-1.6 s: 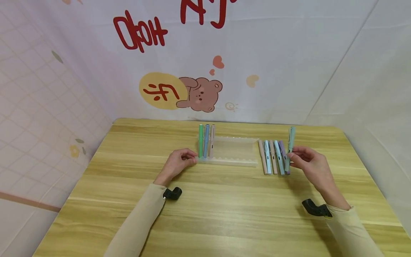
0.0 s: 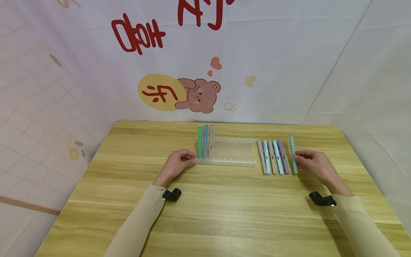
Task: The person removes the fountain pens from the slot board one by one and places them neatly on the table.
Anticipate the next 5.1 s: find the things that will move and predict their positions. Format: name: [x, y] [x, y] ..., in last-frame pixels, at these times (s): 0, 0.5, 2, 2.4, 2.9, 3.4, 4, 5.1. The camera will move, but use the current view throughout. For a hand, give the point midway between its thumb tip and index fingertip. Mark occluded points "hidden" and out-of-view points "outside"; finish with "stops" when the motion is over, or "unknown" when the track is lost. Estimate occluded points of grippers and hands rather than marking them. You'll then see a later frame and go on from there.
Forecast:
sage green fountain pen: [293, 153] [291, 156] [289, 156] [289, 156] [287, 159] stops
right hand: [296, 155] [294, 157] [292, 158] [293, 158] [297, 156] [296, 150] [279, 146] [240, 150]

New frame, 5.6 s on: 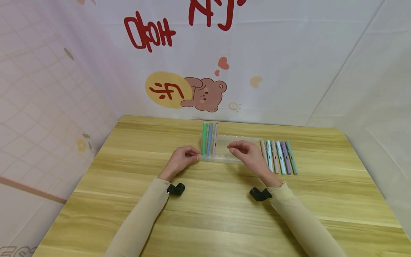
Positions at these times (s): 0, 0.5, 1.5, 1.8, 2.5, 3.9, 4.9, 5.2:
pale pink fountain pen: [215, 139] [215, 139] [215, 140] [215, 140] [215, 140] [231, 136] [258, 141] [269, 141]
right hand: [230, 149] [222, 147] [216, 144] [215, 145] [215, 145] [231, 140] [259, 145] [270, 145]

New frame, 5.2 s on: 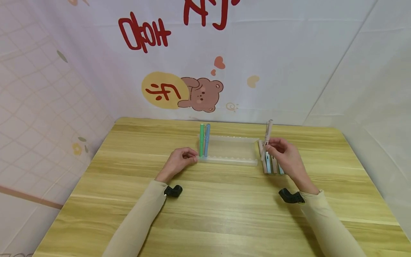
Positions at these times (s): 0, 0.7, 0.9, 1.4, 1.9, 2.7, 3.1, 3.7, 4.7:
pale pink fountain pen: [266, 140] [285, 139] [289, 139] [299, 141] [305, 144] [303, 150] [299, 152] [298, 154] [297, 155]
right hand: [268, 145] [286, 144] [290, 144] [299, 146] [306, 149] [306, 152] [302, 155] [301, 157] [300, 158]

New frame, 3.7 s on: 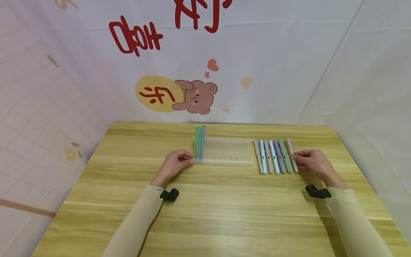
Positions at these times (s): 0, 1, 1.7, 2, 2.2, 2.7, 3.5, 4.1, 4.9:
right hand: [296, 157] [295, 157] [295, 158] [297, 156] [299, 153] [292, 148] [270, 148] [247, 149] [217, 151]

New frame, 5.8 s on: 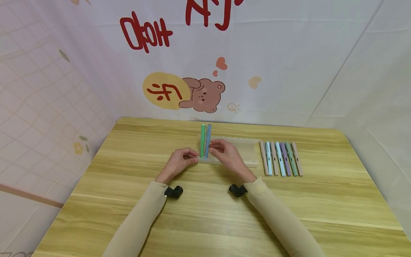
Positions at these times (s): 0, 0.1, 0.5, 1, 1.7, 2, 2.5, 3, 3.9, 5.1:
steel blue fountain pen: [208, 141] [208, 141] [208, 141] [208, 141] [210, 140] [210, 140] [211, 139] [214, 138] [229, 141] [257, 141]
right hand: [210, 147] [209, 147] [207, 147] [207, 149] [209, 146] [209, 144] [210, 144] [213, 144] [228, 148] [257, 148]

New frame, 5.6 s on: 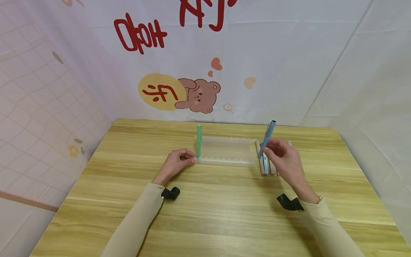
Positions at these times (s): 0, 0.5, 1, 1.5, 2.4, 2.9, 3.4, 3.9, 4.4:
steel blue fountain pen: [266, 140] [281, 140] [294, 140] [304, 144] [310, 148] [308, 150] [305, 152] [301, 154] [299, 156]
right hand: [265, 146] [280, 146] [293, 148] [302, 150] [312, 153] [311, 153] [308, 155] [305, 158] [303, 159]

